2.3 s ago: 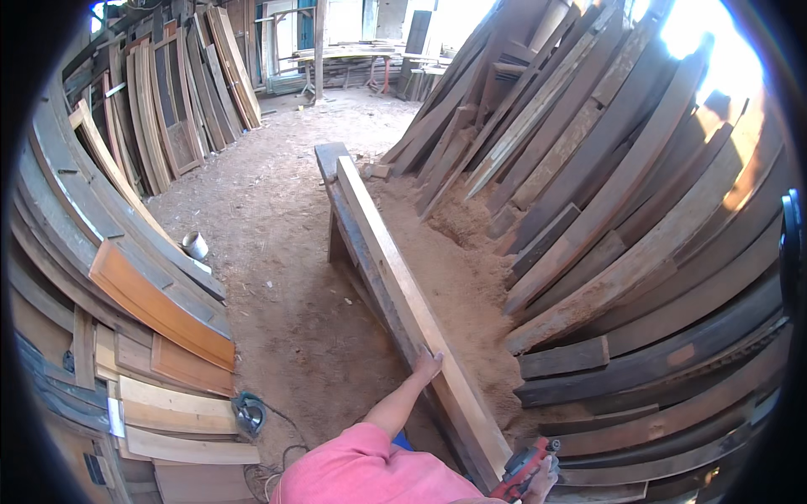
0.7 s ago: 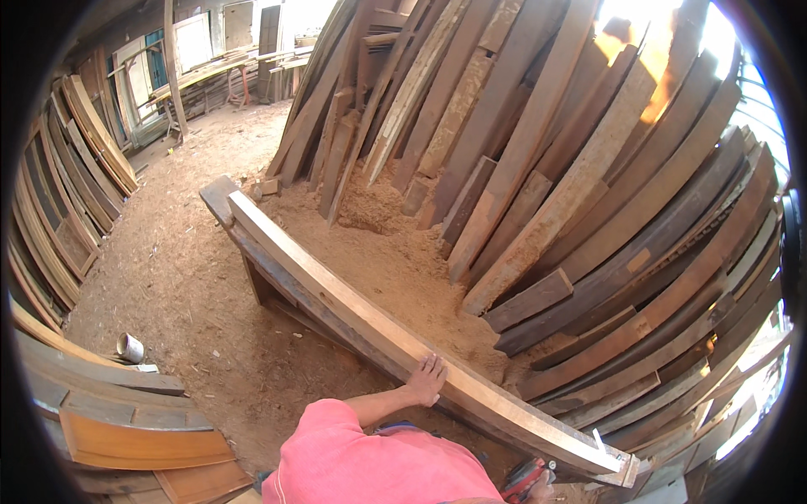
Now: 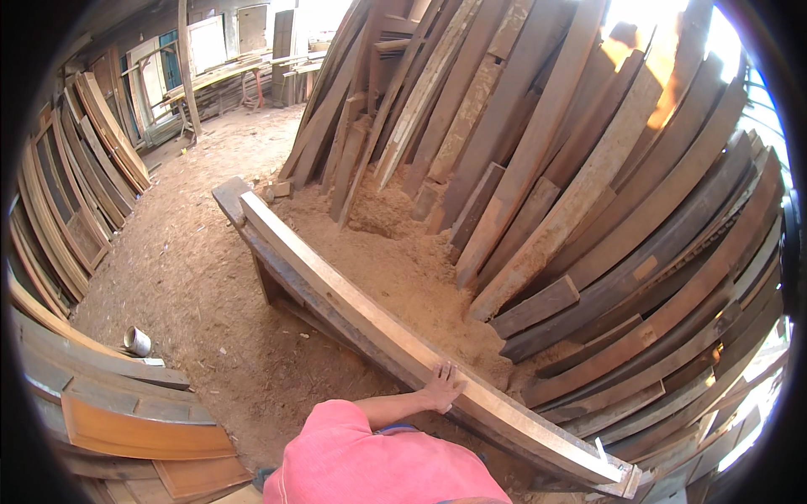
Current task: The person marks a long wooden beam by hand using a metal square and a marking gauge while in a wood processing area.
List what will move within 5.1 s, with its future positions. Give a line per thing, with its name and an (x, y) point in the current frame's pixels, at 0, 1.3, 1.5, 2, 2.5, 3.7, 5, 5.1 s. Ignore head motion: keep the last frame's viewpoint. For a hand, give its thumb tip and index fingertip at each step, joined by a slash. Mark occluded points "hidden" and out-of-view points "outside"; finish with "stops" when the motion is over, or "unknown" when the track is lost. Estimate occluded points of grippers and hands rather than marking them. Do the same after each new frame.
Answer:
red electric hand planer: hidden hidden hidden outside outside (651, 471) stops
left hand: (445, 404)/(463, 380) (482, 426)/(494, 401) (495, 437)/(509, 413) (524, 447)/(545, 430) (554, 466)/(575, 460) (586, 466)/(581, 452) (577, 493)/(552, 495) (586, 480)/(558, 486)
right hand: (516, 454)/(513, 452) (532, 448)/(529, 446) (539, 462)/(536, 461) outside outside (634, 474)/(639, 467) (594, 482)/(594, 474) (594, 482)/(595, 473)

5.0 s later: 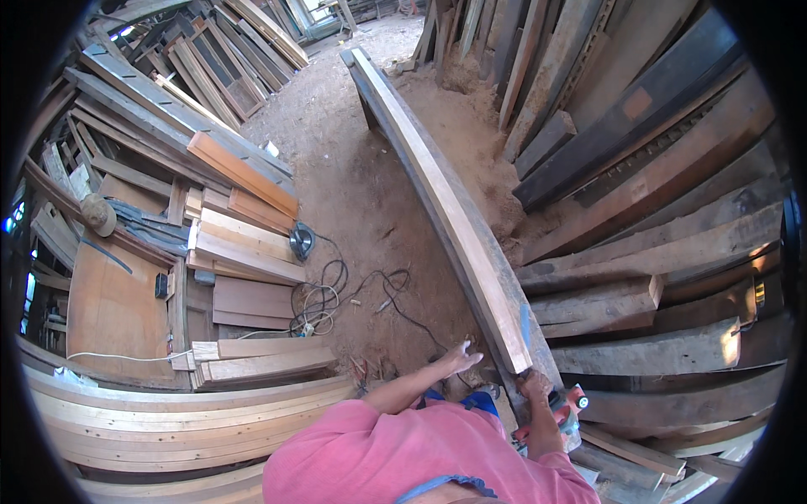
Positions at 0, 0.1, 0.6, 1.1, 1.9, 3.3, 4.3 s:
long pale wooden beam: (441, 195) (441, 195) (435, 206) (427, 184) (432, 127) (387, 209) (355, 252)
metal try square: (525, 325) (525, 325) (525, 340) (549, 297) (623, 152) (457, 229) (323, 266)
left hand: (483, 356)/(466, 343) (501, 347)/(477, 335) (503, 336)/(490, 328) (445, 323)/(479, 302) (320, 221)/(360, 188) (330, 307)/(382, 284) (352, 382)/(369, 358)
right hand: (517, 380)/(528, 376) (519, 381)/(531, 377) (515, 378)/(526, 373) (569, 316)/(551, 319) (550, 345)/(557, 219) (461, 356)/(467, 311) (364, 270)/(361, 264)

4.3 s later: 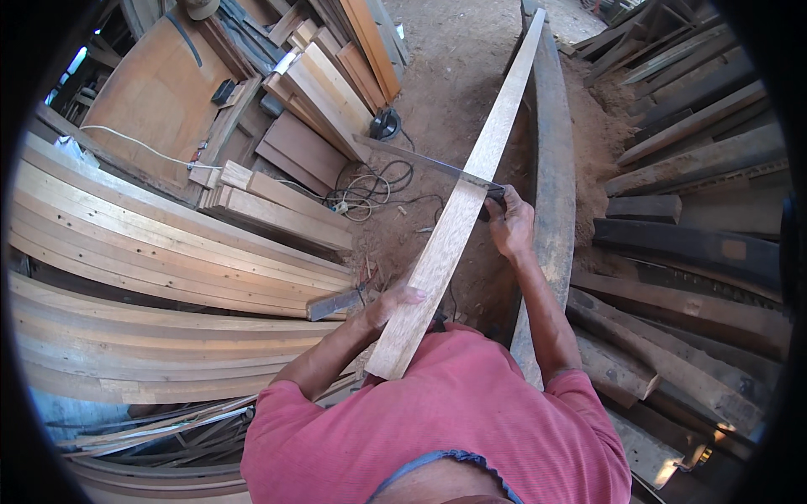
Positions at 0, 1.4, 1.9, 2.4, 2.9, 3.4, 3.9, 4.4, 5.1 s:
long pale wooden beam: (477, 176) (472, 177) (469, 190) (473, 178) (473, 156) (461, 149) (456, 152) (466, 149) (505, 163)
metal try square: (451, 170) (433, 193) (423, 224) (424, 218) (481, 102) (456, 93) (459, 92) (518, 111) (575, 292)
left hand: (418, 300)/(437, 283) (409, 284)/(429, 282) (412, 278)/(434, 283) (412, 277)/(434, 284) (392, 283)/(412, 285) (380, 278)/(397, 277) (376, 280)/(396, 285) (370, 277)/(386, 279) (415, 262)/(469, 266)
right hand: (492, 201)/(492, 195) (475, 229)/(476, 221) (467, 256)/(465, 252) (472, 242)/(472, 235) (513, 141)/(515, 136) (497, 127)/(495, 120) (491, 127)/(492, 117) (521, 158)/(520, 158) (554, 285)/(560, 286)

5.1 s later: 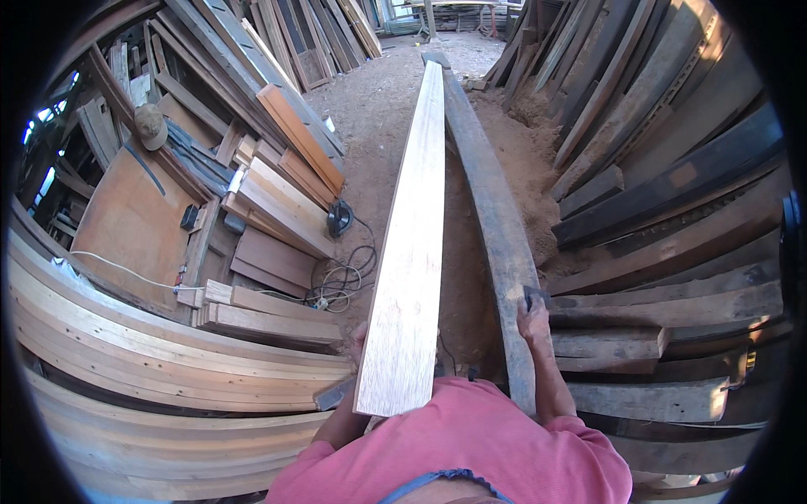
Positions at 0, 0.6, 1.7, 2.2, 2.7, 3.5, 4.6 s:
long pale wooden beam: (416, 214) (492, 192) (556, 114) (545, 58) outside (310, 159) (572, 129)
metal try square: (533, 296) (542, 339) stops
left hand: (369, 319)/(420, 309) (426, 218)/(485, 202) (538, 163)/(511, 100) (582, 122)/(525, 13) (619, 70)/outside (192, 85)/(164, 63) (452, 249)/(482, 212)
right hand: (522, 301)/(529, 300) (529, 344)/(534, 332) (688, 241)/(698, 229) (687, 178)/(711, 162) (486, 75)/(501, 49) (323, 198)/(339, 137) (535, 144)/(525, 133)

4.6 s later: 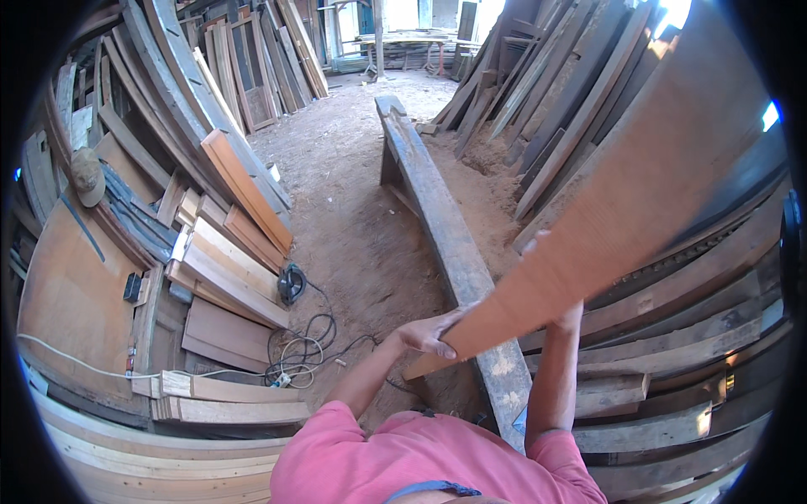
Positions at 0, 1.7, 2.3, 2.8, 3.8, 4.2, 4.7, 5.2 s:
long pale wooden beam: (593, 233) (661, 394) (534, 256) (487, 261) (451, 275) (439, 268) (434, 257) (453, 276)
left hand: (455, 363)/(476, 311) (486, 392)/(507, 387) (500, 295)/(522, 308) (490, 260)/(506, 253) (434, 317)/(462, 332) (426, 305)/(450, 318) (436, 292)/(443, 302) (482, 348)/(471, 347)
right hand: (569, 268)/(546, 241) (595, 479)/(655, 463) (581, 382)/(590, 364) (438, 483)/(470, 491) outside outside (465, 425)/(488, 417) (479, 367)/(495, 363)

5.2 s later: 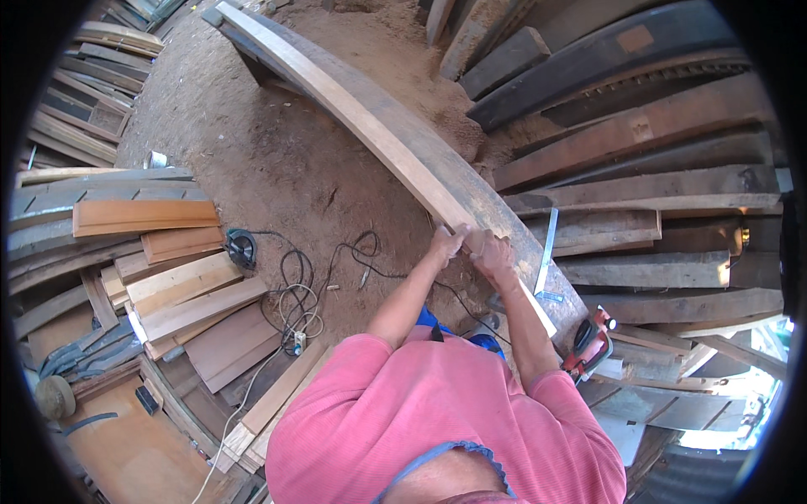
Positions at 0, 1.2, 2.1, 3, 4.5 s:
long pale wooden beam: (397, 157) (447, 199) (529, 263) (653, 273) (583, 346)
metal try square: (546, 261) (519, 291) (516, 300) outside (598, 234)
left hand: (470, 227)/(456, 224) (525, 294)/(524, 287) (538, 292)/(532, 284) (321, 478)/(326, 465) (483, 296)/(473, 275)
right hand: (476, 251)/(491, 236) (533, 294)/(528, 281) (612, 378)/(636, 317) unknown

